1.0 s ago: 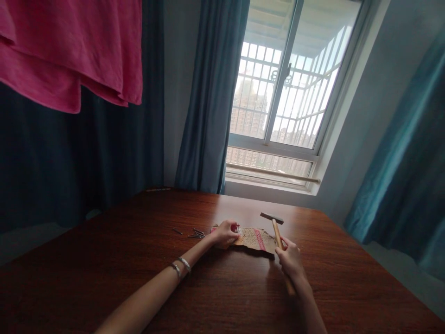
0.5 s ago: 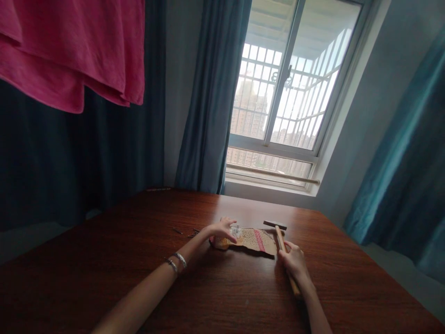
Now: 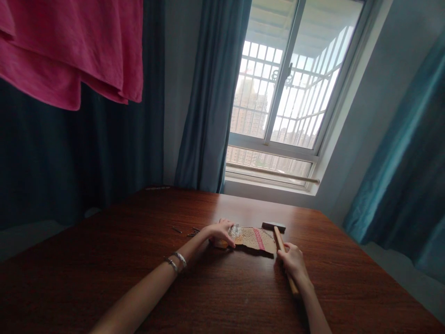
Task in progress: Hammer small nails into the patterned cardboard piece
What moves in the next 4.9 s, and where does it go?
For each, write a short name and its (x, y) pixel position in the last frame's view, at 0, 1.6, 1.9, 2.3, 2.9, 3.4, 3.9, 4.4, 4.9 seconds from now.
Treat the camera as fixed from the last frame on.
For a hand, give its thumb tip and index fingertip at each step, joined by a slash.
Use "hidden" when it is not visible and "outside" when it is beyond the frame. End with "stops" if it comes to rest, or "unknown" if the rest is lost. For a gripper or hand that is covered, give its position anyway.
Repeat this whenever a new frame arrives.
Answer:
small metal nail: (178, 231) hidden hidden hidden (236, 233) (256, 241) (248, 248) (247, 222) (241, 227)
left hand: (232, 249)/(235, 229) (184, 225)/(174, 232) (179, 230)/(174, 232) (176, 231)/(175, 230) (239, 234)/(236, 238) (256, 245)/(255, 251) (249, 242)/(247, 247) (231, 218)/(233, 217) (233, 220)/(237, 219)
right hand: (281, 250)/(282, 245) (282, 245)/(280, 242) (282, 246)/(279, 242) (281, 245)/(278, 242) (256, 247)/(252, 242) (254, 250)/(249, 247) (254, 248)/(252, 245) (248, 222)/(246, 222) (243, 225)/(240, 223)

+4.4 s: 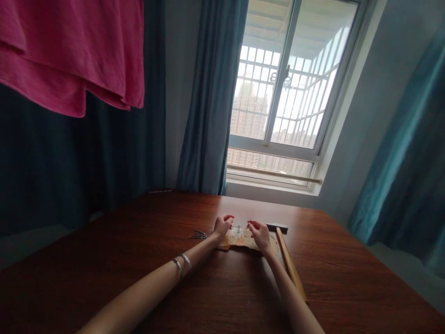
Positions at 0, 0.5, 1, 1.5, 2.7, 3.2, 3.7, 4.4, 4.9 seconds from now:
wooden-handled hammer: (286, 256) (286, 256) (286, 256) (286, 256) (285, 253) (279, 238) (267, 241) stops
small metal nail: (248, 223) (242, 228) stops
left hand: (232, 219)/(234, 218) (234, 221)/(238, 220) (240, 227)/(242, 225) (242, 228)/(242, 227) stops
right hand: (249, 223)/(247, 223) (244, 226)/(241, 224) (242, 229)/(239, 228) (243, 230)/(240, 231) (280, 248)/(284, 248) (275, 229)/(272, 230) (263, 237)/(260, 238) (263, 239)/(262, 244) (262, 240)/(262, 244)

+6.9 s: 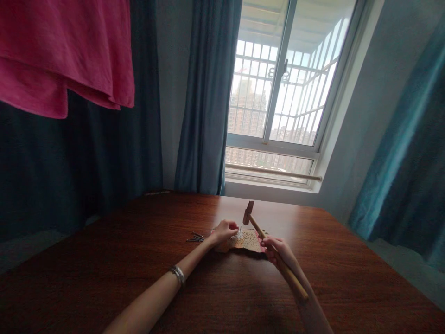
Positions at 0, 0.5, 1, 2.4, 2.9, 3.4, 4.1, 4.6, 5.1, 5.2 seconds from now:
wooden-handled hammer: (268, 245) (265, 247) (263, 249) (285, 251) stops
small metal nail: hidden hidden hidden hidden hidden (200, 233) (209, 222) (252, 234) (254, 231) (249, 229)
left hand: (238, 230)/(238, 230) (239, 230)/(239, 231) (239, 230)/(238, 232) (222, 226)/(226, 225) (204, 232)/(196, 227) (202, 236)/(198, 230) (212, 221)/(208, 223) (254, 231)/(252, 234) (248, 216)/(249, 220) (240, 209)/(243, 212)
right hand: (265, 240)/(264, 245) (260, 243)/(260, 247) (258, 244)/(259, 249) (282, 245)/(280, 242) (281, 248)/(278, 244) (282, 249)/(279, 247) (284, 242)/(284, 238) (260, 238)/(256, 232) (254, 232)/(253, 229) (250, 229)/(249, 226)

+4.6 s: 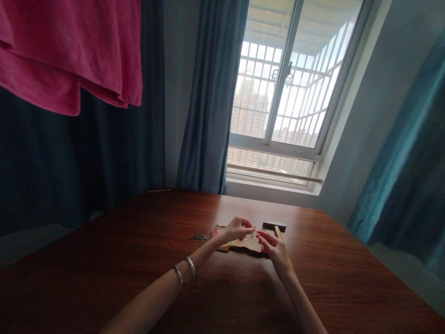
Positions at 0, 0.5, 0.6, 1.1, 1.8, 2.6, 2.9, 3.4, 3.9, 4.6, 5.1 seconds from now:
wooden-handled hammer: (284, 253) (284, 253) (284, 253) (284, 253) (284, 253) (284, 253) (284, 253) (286, 251) (273, 245) (271, 247) (270, 247)
small metal nail: (253, 233) (255, 230) (250, 228) (244, 228) stops
left hand: (255, 230)/(253, 233) (250, 216)/(250, 220) (242, 209)/(244, 212) (245, 220)/(245, 218) (239, 230)/(245, 219) (244, 229)/(245, 228) stops
right hand: (261, 237)/(257, 231) (255, 232)/(254, 228) (251, 228)/(250, 226) (246, 227)/(243, 226) (245, 228)/(241, 227) (248, 231)/(245, 230) (281, 241)/(282, 235) (284, 246)/(284, 251) (272, 238)/(267, 245) stops

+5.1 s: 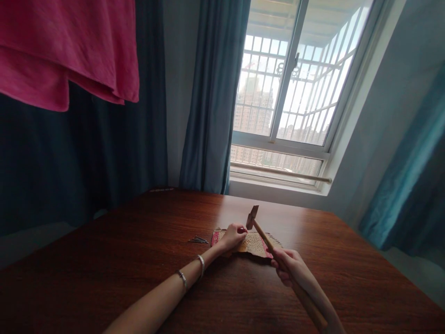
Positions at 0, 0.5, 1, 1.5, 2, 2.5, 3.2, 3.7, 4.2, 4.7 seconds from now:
wooden-handled hammer: (276, 257) (277, 257) (283, 252) (287, 258) (286, 261) stops
small metal nail: hidden hidden hidden hidden hidden hidden hidden hidden (190, 240) (220, 232)
left hand: (246, 234)/(248, 234) (246, 234)/(248, 234) (246, 234)/(248, 234) (247, 235)/(248, 234) (249, 241)/(250, 226) (236, 210)/(236, 209) (198, 238)/(193, 239) (197, 240)/(192, 240) (189, 242)/(190, 241) (222, 235)/(220, 237)
right hand: (274, 247)/(270, 256) (274, 247)/(269, 254) (278, 250)/(278, 256) (283, 253)/(280, 253) (283, 258)/(281, 254) (283, 259)/(284, 257) (285, 254)/(285, 249) (285, 256)/(284, 251) (284, 257)/(283, 251) (268, 251)/(263, 246)

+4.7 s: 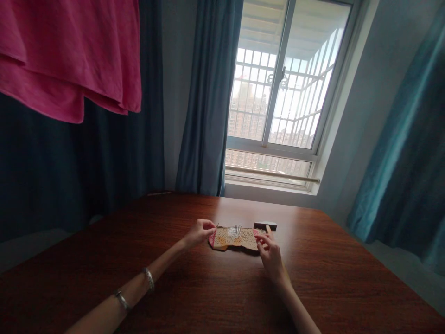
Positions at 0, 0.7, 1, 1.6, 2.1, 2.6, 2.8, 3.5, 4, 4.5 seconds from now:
small metal nail: (216, 227) (241, 250) (248, 227) (243, 227) stops
left hand: (218, 229)/(217, 231) (242, 251)/(243, 252) (232, 215)/(235, 219) (239, 216)/(243, 220) (239, 216)/(243, 220) (242, 222)/(244, 222) (243, 229)/(244, 224) (243, 227)/(243, 227) stops
right hand: (259, 240)/(254, 238) (243, 248)/(240, 247) (250, 226)/(248, 226) (246, 224)/(243, 224) (245, 225)/(242, 224) (244, 227)/(241, 227) (244, 229)/(241, 229) (246, 230)/(242, 229) (275, 244)/(278, 243) (270, 240)/(269, 242)

